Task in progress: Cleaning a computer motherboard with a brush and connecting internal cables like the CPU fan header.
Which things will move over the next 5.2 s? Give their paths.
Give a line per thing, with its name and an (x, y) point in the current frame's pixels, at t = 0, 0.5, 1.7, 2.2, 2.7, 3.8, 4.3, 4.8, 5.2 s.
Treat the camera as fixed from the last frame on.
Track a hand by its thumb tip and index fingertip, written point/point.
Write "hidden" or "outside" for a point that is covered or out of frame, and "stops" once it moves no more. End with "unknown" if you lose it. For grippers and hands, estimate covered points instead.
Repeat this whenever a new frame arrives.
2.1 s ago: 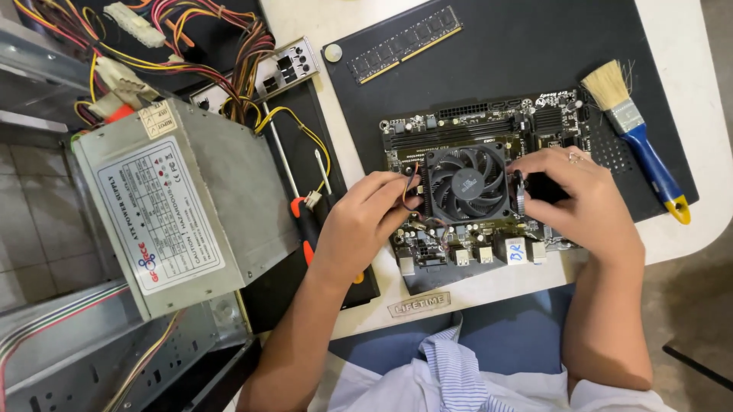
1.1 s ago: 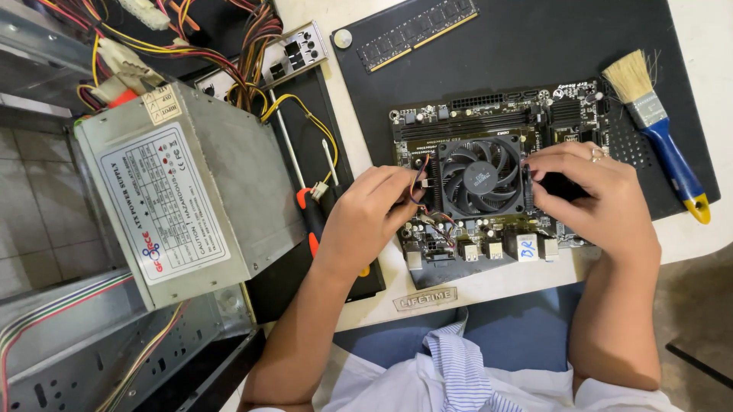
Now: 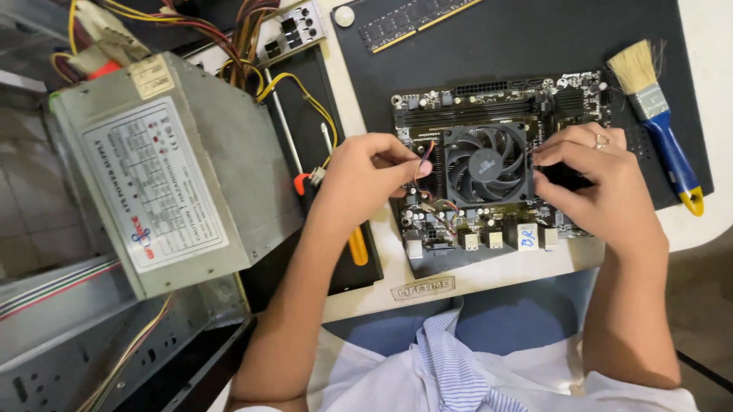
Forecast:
black CPU cooler fan: (486, 165) (486, 167) (484, 168) (483, 168) (483, 169) (492, 173) stops
left hand: (429, 165)/(417, 172) (426, 170)/(411, 179) (428, 169)/(422, 178) (427, 168)/(414, 181) (423, 172)/(417, 189) (410, 170)/(418, 195) (397, 166)/(403, 142) (349, 194)/(357, 157) (359, 167)/(353, 200)
right hand: (534, 176)/(541, 176) (542, 183)/(529, 166) (536, 173)/(532, 156) (529, 167)/(531, 156) (533, 183)/(529, 161) (538, 186)/(540, 160) (579, 239)/(604, 172) (704, 300)/outside (682, 256)/(664, 267)

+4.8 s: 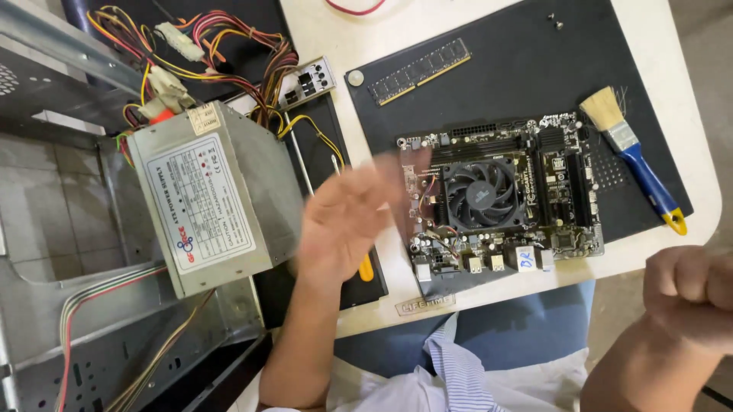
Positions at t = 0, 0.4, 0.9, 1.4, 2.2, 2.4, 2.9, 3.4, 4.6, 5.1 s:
left hand: (360, 206)/(366, 175) (368, 186)/(364, 213) (417, 200)/(414, 193) (412, 207)/(414, 191) (418, 199)/(419, 189) (421, 203)/(421, 187) (414, 197)/(415, 195) (414, 195)/(417, 190) (430, 204)/(425, 196) (420, 200)/(418, 191)
right hand: (692, 304)/outside (663, 262)/(649, 273) (524, 207)/(520, 187) (532, 200)/(521, 184) (527, 197)/(520, 187) (528, 196)/(521, 186) (528, 200)/(518, 185) (523, 192)/(513, 183) (515, 203)/(510, 191) (521, 193)/(514, 179)

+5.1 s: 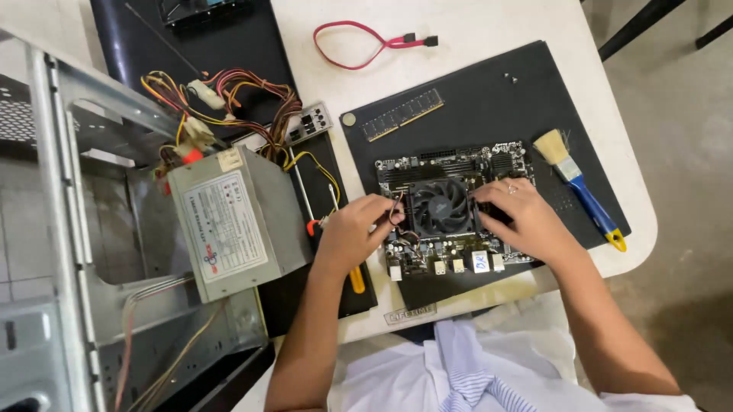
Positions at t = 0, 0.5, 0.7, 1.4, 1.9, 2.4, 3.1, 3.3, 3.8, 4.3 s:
left hand: (397, 219)/(396, 212) (395, 224)/(392, 208) (396, 227)/(392, 212) (393, 219)/(392, 211) (393, 214)/(395, 211) (394, 216)/(394, 209) (390, 218)/(393, 210) (392, 220)/(394, 209) (395, 219)/(395, 208) (401, 237)/(392, 213)
right hand: (481, 214)/(474, 202) (478, 215)/(476, 207) (477, 213)/(475, 204) (481, 211)/(477, 204) (483, 211)/(478, 204) (485, 212)/(477, 203) (479, 213)/(480, 207) (478, 213)/(480, 208) (480, 223)/(473, 199) (499, 210)/(488, 196)

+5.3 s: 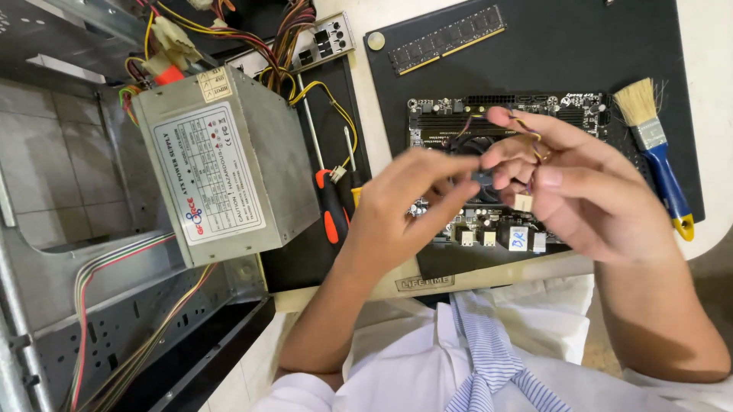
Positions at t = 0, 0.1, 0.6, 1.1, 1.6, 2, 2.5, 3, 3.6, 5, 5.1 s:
multicolored fan cable with white connector: (522, 128) (523, 133) (540, 129) (538, 118) (531, 136) (534, 143) (530, 145) (513, 162) (500, 163) stops
left hand: (470, 188)/(478, 170) (485, 170)/(471, 156) (523, 142)/(518, 116) (509, 109)/(503, 111) (529, 127)/(513, 134) (530, 132)/(523, 138) (525, 133)/(518, 140) (524, 152)/(522, 133) (437, 165)/(441, 159) (436, 165)/(434, 168) (436, 163)/(437, 154)
right hand: (541, 179)/(499, 118) (542, 181)/(502, 128) (563, 210)/(534, 133) (564, 164)/(571, 149) (549, 149)/(548, 136) (554, 153)/(547, 150) (541, 155)/(540, 148) (529, 157)/(541, 154) (540, 176)/(535, 160) (540, 198)/(537, 151) (528, 205)/(532, 166)

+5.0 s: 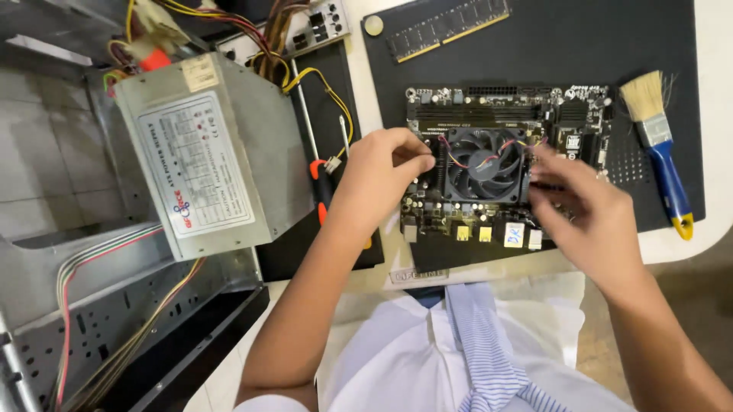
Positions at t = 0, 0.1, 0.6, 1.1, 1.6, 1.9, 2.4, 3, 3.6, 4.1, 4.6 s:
black CPU cooler fan: (483, 165) (482, 166) (485, 166) (496, 162) (504, 160) (504, 158) (497, 161) (497, 157) (498, 147) (493, 146) (492, 155)
left hand: (432, 160)/(430, 164) (432, 159)/(433, 149) (439, 162)/(438, 167) (443, 160)/(446, 162) (442, 160)/(446, 160) (441, 160)/(444, 160) (437, 160)/(440, 164) stops
right hand: (536, 197)/(536, 149) (524, 204)/(529, 164) (540, 163)/(548, 171) (522, 220)/(531, 209) (531, 193)/(537, 168) (536, 185)/(540, 166) (534, 185)/(539, 168) (533, 186)/(537, 168) (535, 188)/(540, 161) (539, 173)/(543, 156) (525, 206)/(541, 196)

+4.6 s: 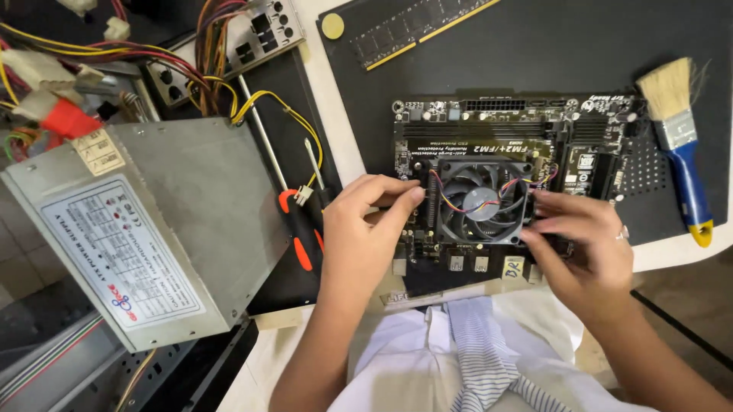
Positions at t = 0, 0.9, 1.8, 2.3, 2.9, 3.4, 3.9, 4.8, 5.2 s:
black CPU cooler fan: (481, 203) (482, 197) (476, 190) (476, 189) (478, 189) (483, 187) (466, 197) (476, 204) (481, 209)
left hand: (416, 192)/(421, 194) (419, 188)/(426, 189) (420, 194)/(422, 181) (410, 195)/(417, 185) (415, 195)/(421, 184) (405, 200)/(413, 188) (391, 203)/(406, 190) (388, 198)/(395, 194) (385, 197)/(383, 185)
right hand: (523, 234)/(541, 225) (514, 238)/(533, 197) (552, 196)/(554, 185) (551, 188)/(551, 173) (533, 207)/(538, 171) (532, 187)/(542, 176) (593, 218)/(579, 185) (424, 183)/(435, 177) (435, 177)/(444, 152)

